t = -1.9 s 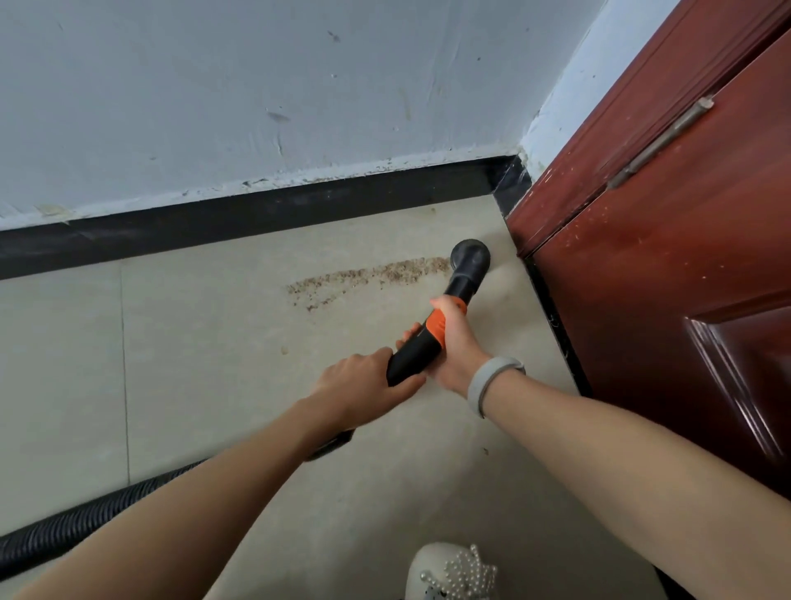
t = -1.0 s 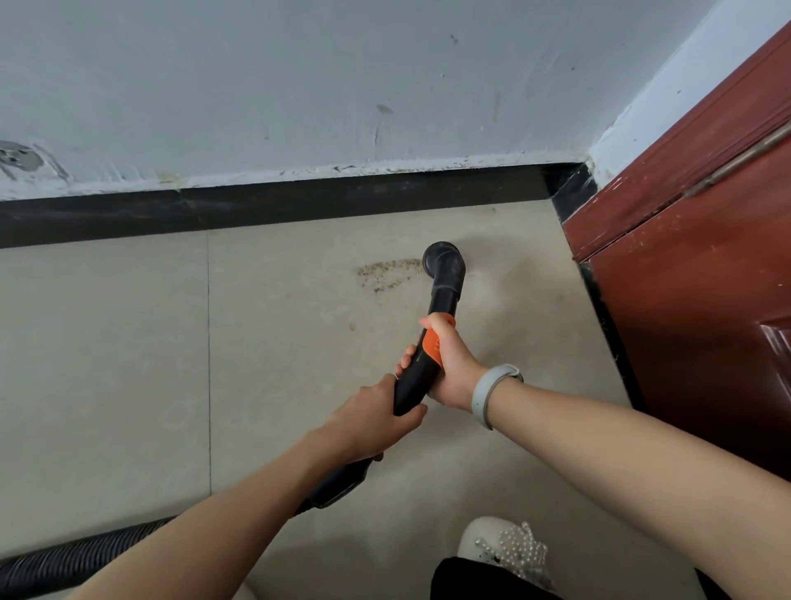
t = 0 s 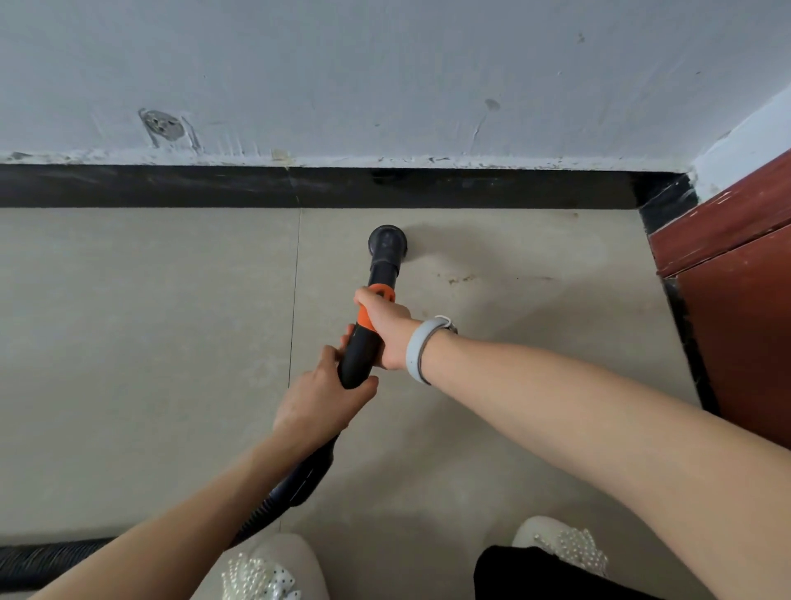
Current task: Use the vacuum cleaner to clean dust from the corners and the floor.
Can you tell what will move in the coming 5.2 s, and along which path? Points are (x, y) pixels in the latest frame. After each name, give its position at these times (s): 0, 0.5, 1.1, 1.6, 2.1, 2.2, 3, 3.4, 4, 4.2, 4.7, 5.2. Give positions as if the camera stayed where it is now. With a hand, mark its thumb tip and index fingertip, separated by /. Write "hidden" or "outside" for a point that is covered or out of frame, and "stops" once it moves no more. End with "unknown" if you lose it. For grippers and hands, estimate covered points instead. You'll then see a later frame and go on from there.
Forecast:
black vacuum hose with wand and brush nozzle: (360, 354) (315, 341) (354, 372) (423, 366) (507, 365) (522, 378) (513, 350) (562, 341) (350, 317) (329, 341) (341, 402) (309, 322)
left hand: (367, 376)/(346, 366) (313, 384)/(303, 374) (349, 409)/(341, 406) (434, 377)/(410, 393) (516, 377)/(482, 382) (534, 393)/(497, 395) (529, 353)/(488, 369) (579, 347)/(536, 360) (356, 319)/(331, 353) (337, 342)/(315, 378) (349, 403)/(314, 435) (306, 322)/(279, 359)
right hand: (347, 303)/(356, 316) (333, 285)/(339, 299) (378, 318)/(380, 328) (448, 312)/(445, 329) (539, 315)/(532, 333) (561, 332)/(551, 349) (563, 315)/(546, 332) (605, 309)/(594, 320) (366, 250)/(364, 277) (346, 271)/(347, 298) (382, 335)/(375, 359) (336, 260)/(344, 284)

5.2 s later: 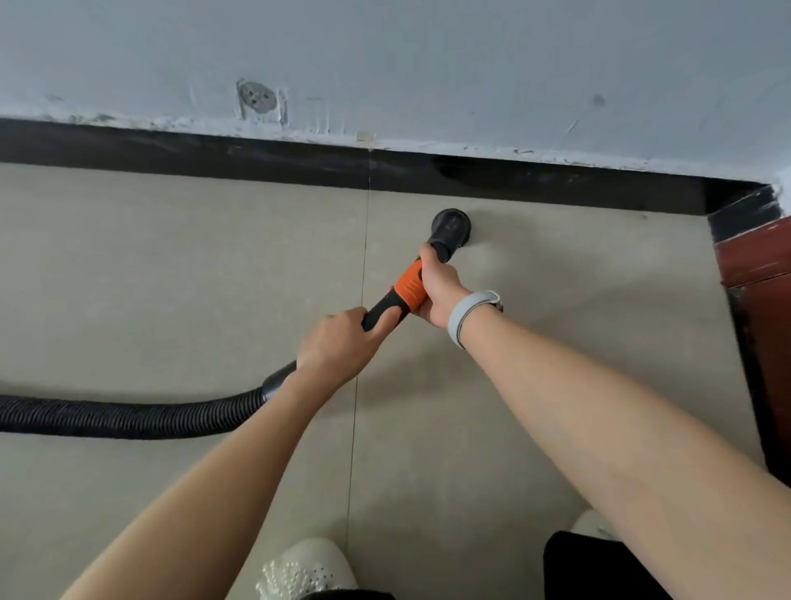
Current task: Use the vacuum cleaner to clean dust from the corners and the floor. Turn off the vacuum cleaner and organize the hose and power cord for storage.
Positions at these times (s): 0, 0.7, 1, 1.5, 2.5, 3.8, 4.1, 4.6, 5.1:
black vacuum hose with wand and brush nozzle: (387, 307) (254, 494) (204, 574) (240, 494) hidden hidden hidden hidden hidden
left hand: (392, 307)/(362, 341) (261, 496)/(238, 539) (201, 581)/outside (249, 491)/(234, 535) unknown
right hand: (415, 246)/(413, 270) (273, 398)/(286, 412) (220, 460)/(250, 465) (247, 395)/(257, 425) unknown

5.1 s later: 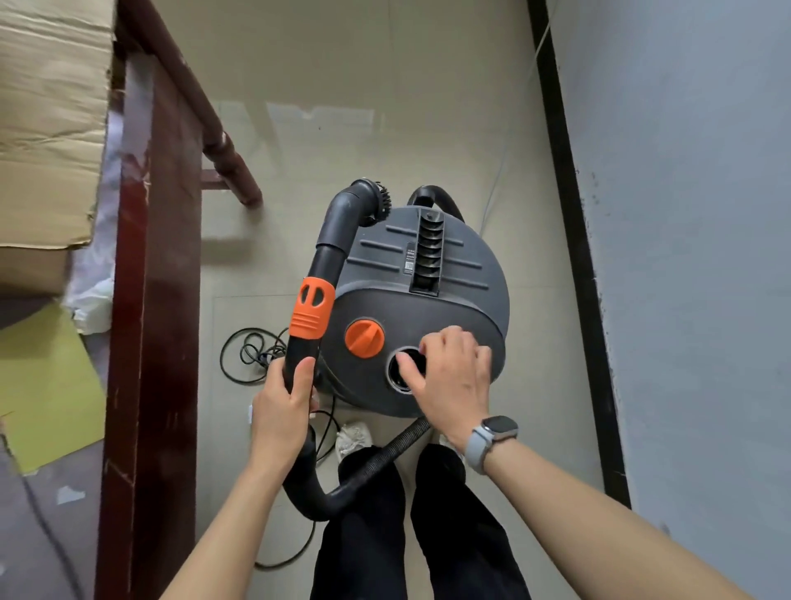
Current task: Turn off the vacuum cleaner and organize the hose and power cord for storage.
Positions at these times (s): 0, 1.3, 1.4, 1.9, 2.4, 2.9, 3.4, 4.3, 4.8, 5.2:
black vacuum hose with wand and brush nozzle: (302, 354) (238, 275) (271, 268) (291, 228) (279, 240) (268, 235) (280, 263) (173, 197) (89, 86) (2, 8)
left hand: (312, 353)/(310, 376) (247, 300)/(255, 319) (277, 347)/(267, 309) (329, 318)/(305, 300) (329, 293)/(318, 289) (330, 257)/(330, 271) (342, 321)/(315, 300) (239, 299)/(209, 218) (159, 296)/(106, 125) (93, 269)/(39, 94)
right hand: (409, 350)/(433, 357) (320, 187)/(295, 174) (404, 183)/(363, 130) (409, 375)/(410, 317) (368, 471)/(379, 439) (489, 455)/(490, 427) (427, 517)/(435, 474) (371, 398)/(367, 347) (233, 139)/outside (263, 131)/outside

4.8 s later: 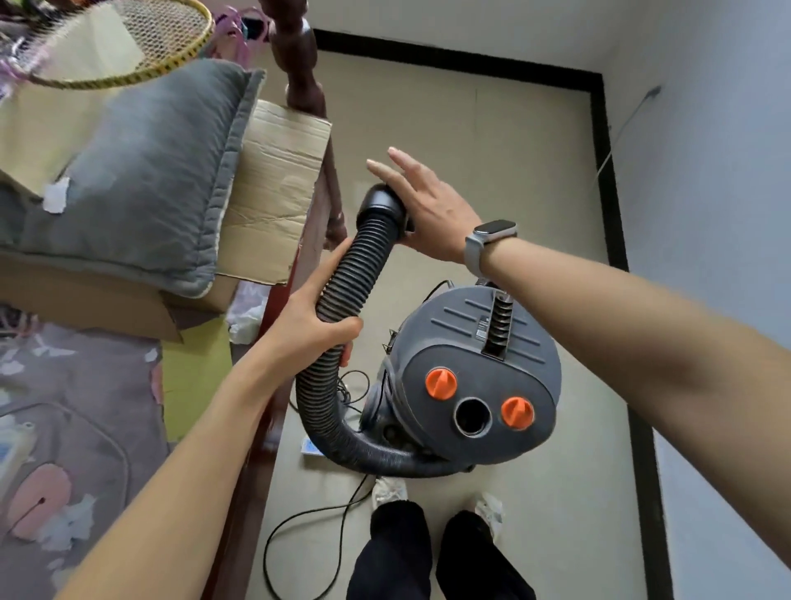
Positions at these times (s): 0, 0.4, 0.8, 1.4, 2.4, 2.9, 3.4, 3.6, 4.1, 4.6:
black vacuum hose with wand and brush nozzle: (377, 223) (345, 206) (388, 196) (489, 230) (493, 334) (449, 317) (450, 324) (452, 319) (403, 440) (403, 440)
left hand: (362, 324)/(364, 234) (334, 303)/(332, 214) (387, 280)/(377, 193) (454, 232)/(452, 199) (503, 281)/(491, 272) (492, 282)/(481, 270) (490, 285)/(478, 275) (491, 284)/(479, 271) (495, 345)/(481, 326) (419, 501)/(409, 468)
right hand: (395, 236)/(379, 161) (409, 231)/(384, 156) (423, 180)/(409, 152) (561, 223)/(564, 210) (549, 330)/(542, 319) (503, 288)/(501, 290) (500, 293)/(497, 299) (510, 285)/(501, 297) (539, 351)/(524, 326) (464, 518)/(463, 480)

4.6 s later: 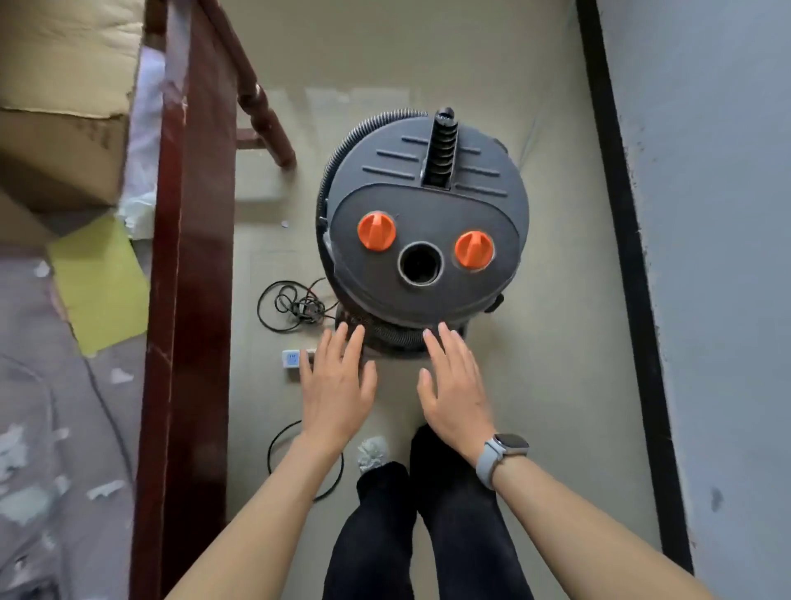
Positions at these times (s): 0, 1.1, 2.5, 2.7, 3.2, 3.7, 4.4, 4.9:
black power cord with plug: (297, 306) (341, 346) (355, 426) (384, 418) (348, 448) (397, 440) outside hidden
left hand: (368, 366)/(360, 338) (313, 360)/(309, 347) (333, 417)/(335, 425) (360, 439)/(362, 453) (322, 408)/(348, 421) (358, 532)/(389, 461) (616, 510)/outside unknown
right hand: (422, 374)/(422, 340) (344, 381)/(332, 362) (365, 425)/(368, 426) (414, 403)/(413, 413) (351, 527)/(328, 503) (432, 381)/(404, 426) outside outside

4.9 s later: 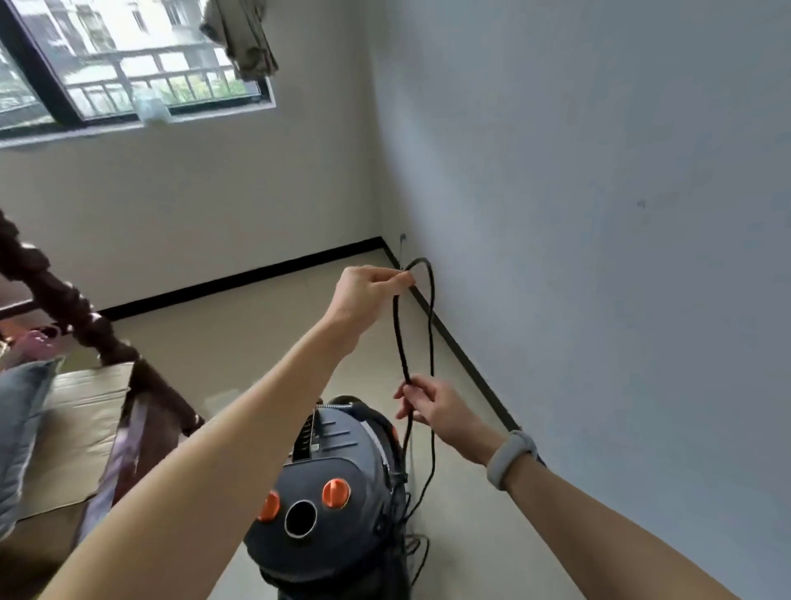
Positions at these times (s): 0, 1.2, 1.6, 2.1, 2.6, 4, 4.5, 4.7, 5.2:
black power cord with plug: (398, 328) (329, 268) (294, 319) (258, 389) (223, 414) (261, 395) (314, 399) (311, 396) (215, 399)
left hand: (412, 274)/(414, 278) (255, 279)/(247, 286) (219, 353)/(215, 367) (210, 430)/(210, 438) (177, 437)/(180, 439) (200, 403)/(208, 398) (260, 397)/(266, 393) (246, 394)/(256, 391) (150, 439)/(159, 443)
right hand: (404, 391)/(393, 401) (411, 267)/(405, 274) (370, 317)/(368, 316) (321, 401)/(319, 392) (240, 466)/(239, 466) (311, 363)/(319, 368) (367, 381)/(371, 388) (352, 377)/(353, 381) (296, 400)/(291, 388)

